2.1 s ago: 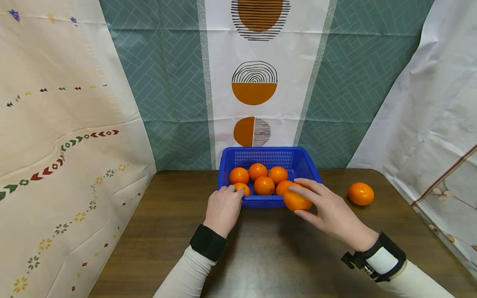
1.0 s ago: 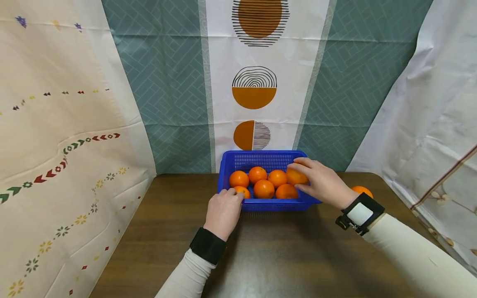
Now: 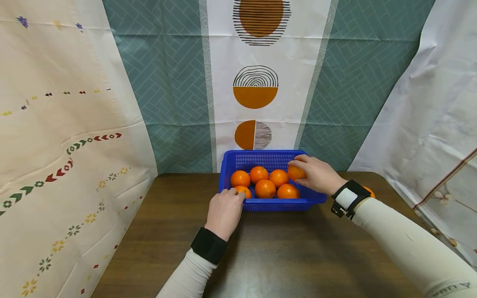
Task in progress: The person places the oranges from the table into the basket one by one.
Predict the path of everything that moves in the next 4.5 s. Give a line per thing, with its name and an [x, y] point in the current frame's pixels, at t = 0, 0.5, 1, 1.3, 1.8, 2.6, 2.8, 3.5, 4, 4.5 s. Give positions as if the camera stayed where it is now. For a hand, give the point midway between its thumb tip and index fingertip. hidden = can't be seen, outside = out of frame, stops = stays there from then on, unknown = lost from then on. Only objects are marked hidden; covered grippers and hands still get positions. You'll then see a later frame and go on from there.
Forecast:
orange: [297, 172] [295, 176] [294, 177] [295, 177] [295, 178] [294, 181] stops
right hand: [290, 174] [288, 177] [288, 179] [289, 180] [288, 181] [291, 179] [291, 179] [297, 184] [298, 190] [301, 194]

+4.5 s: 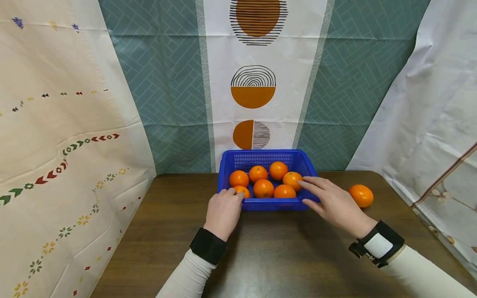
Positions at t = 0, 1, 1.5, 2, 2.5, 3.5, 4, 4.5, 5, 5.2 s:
right hand: [299, 194] [315, 196] [328, 192] [342, 191] [346, 190] [350, 195] [350, 194] [350, 195] stops

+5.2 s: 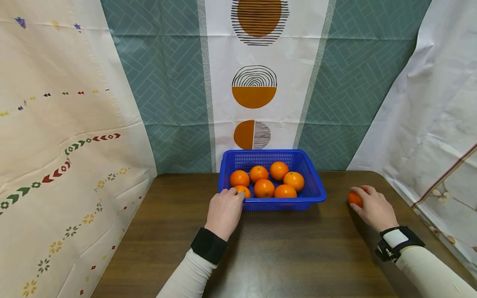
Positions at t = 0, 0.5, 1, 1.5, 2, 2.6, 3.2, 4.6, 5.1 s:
orange: [359, 199] [356, 200] [352, 200] [349, 197] [344, 194] [340, 190] [335, 184] [304, 177] [294, 179]
right hand: [349, 198] [347, 199] [343, 199] [339, 196] [334, 195] [331, 191] [326, 185] [295, 180] [287, 180]

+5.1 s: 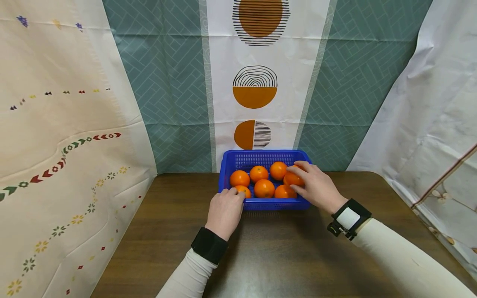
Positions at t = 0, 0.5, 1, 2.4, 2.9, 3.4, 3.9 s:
orange: [294, 179] [289, 177] [282, 174] [275, 176] [275, 175] [275, 176] hidden
right hand: [287, 180] [280, 178] [274, 176] [267, 175] stops

